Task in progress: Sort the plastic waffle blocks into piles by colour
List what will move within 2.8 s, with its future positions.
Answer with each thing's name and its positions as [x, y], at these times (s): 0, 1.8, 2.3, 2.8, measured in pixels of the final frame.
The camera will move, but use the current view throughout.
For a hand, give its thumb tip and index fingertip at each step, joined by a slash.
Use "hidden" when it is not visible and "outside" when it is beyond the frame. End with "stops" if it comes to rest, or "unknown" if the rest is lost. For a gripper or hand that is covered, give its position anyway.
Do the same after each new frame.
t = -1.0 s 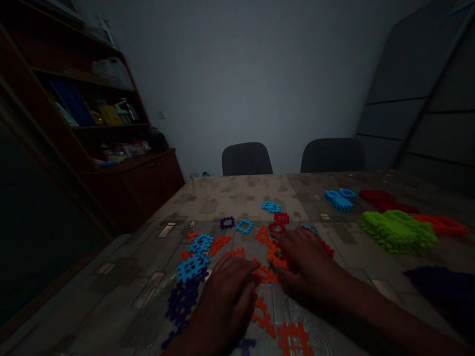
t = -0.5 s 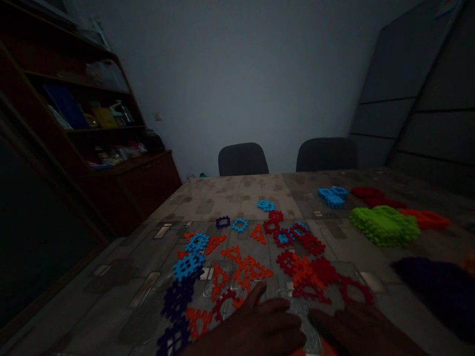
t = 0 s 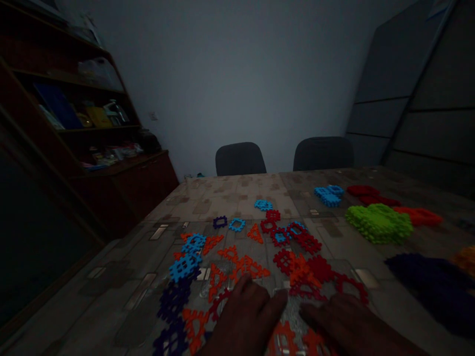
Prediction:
left hand: [293, 355]/[283, 296] [197, 242]/[203, 232] [186, 246]/[190, 245] [182, 256]/[185, 255]
right hand: outside/[293, 307] [256, 242]/[244, 241] unknown

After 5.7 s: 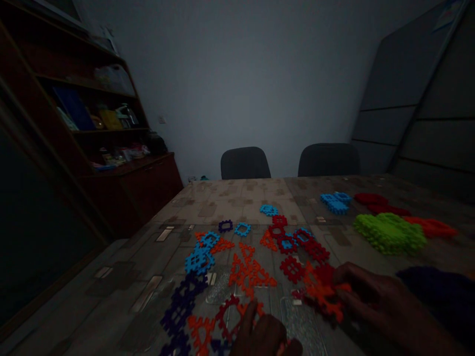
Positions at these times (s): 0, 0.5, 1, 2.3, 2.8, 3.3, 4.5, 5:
stack of orange triangular waffle blocks: [324, 295] [333, 322] [343, 349] [343, 349] hidden hidden hidden hidden

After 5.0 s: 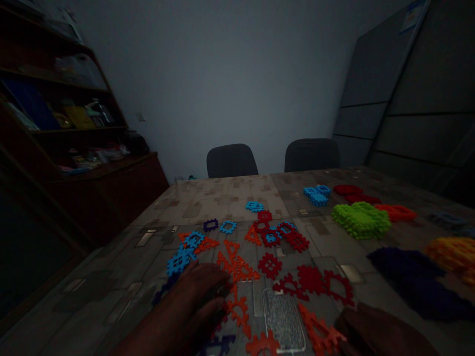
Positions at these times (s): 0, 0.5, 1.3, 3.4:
left hand: [223, 299]/[232, 293] [220, 303]/[229, 299] [230, 307]/[233, 310] unknown

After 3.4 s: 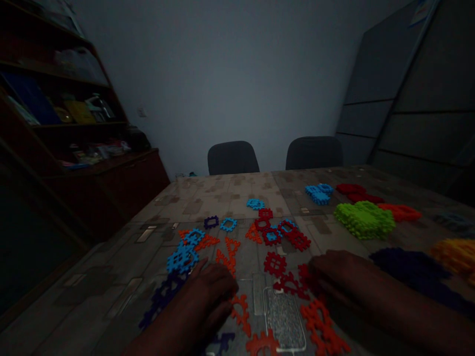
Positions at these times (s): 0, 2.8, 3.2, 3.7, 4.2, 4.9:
orange triangular waffle block: [240, 311] [242, 319] [247, 295] [298, 275] [311, 276] [315, 316]
right hand: [318, 285]/[317, 297] [329, 302]/[312, 281] [330, 289]/[310, 279] [316, 291]/[304, 276] [314, 287]/[307, 254] [344, 338]/[311, 316]

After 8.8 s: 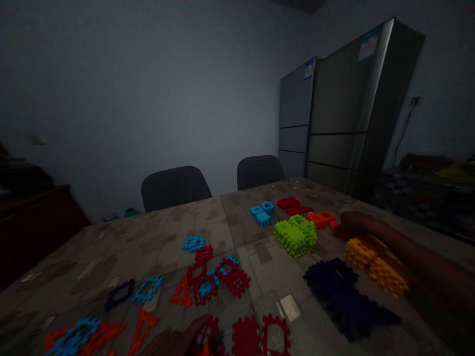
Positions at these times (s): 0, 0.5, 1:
right hand: [328, 222]/[329, 218] [332, 234]/[332, 229] [296, 226]/[295, 225]

